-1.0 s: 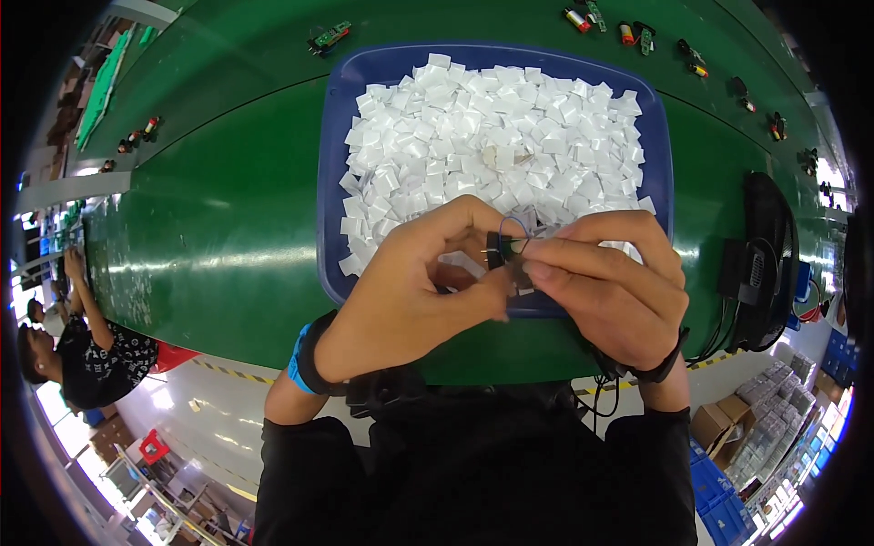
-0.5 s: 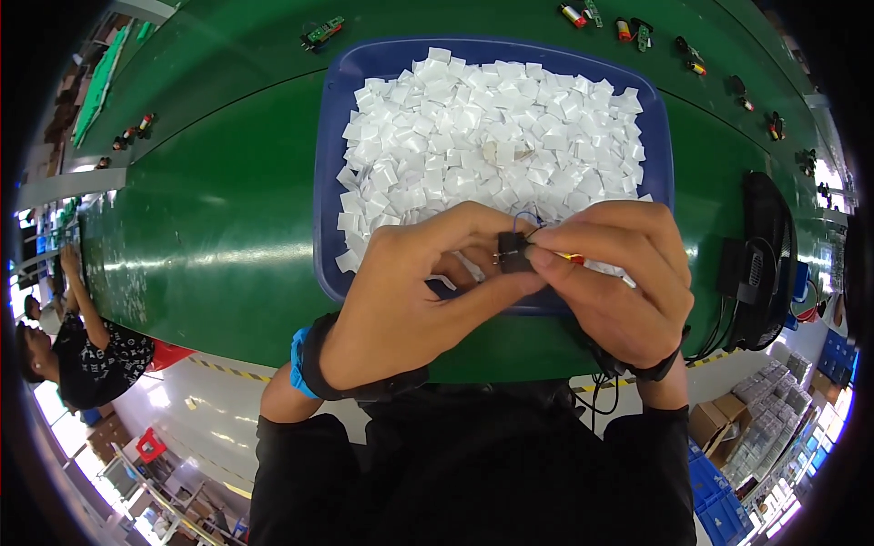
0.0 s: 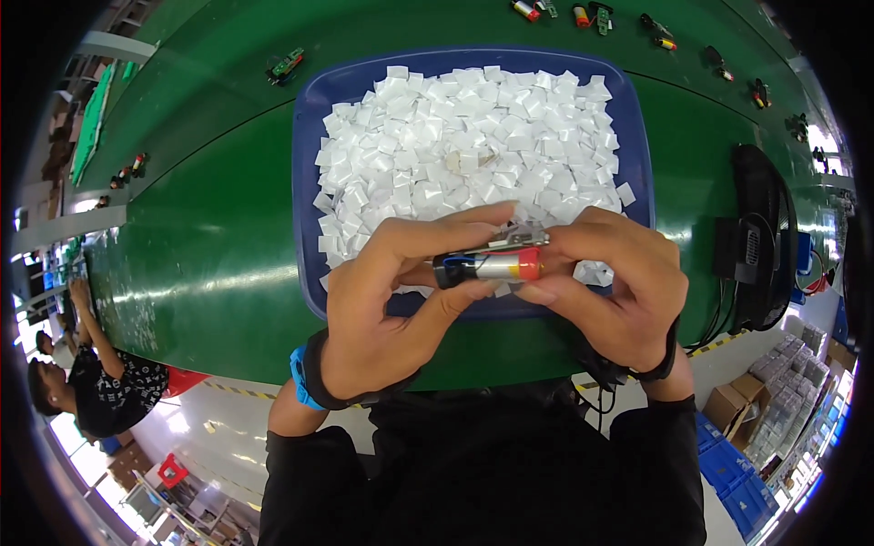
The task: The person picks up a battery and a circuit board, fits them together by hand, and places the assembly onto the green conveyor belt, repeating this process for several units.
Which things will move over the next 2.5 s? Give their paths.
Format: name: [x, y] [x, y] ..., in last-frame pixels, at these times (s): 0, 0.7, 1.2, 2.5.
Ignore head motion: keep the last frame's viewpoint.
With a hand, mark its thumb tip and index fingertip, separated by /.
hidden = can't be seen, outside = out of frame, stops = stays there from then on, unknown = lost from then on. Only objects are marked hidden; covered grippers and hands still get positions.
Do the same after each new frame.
battery and circuit board assembly: [494, 262] [496, 275] [486, 281] [489, 304]
left hand: [484, 287]/[478, 226] [475, 283]/[487, 232] [484, 296]/[494, 251] [466, 283]/[502, 296]
right hand: [519, 300]/[537, 246] [511, 292]/[533, 257] [503, 304]/[511, 251] [486, 337]/[502, 288]

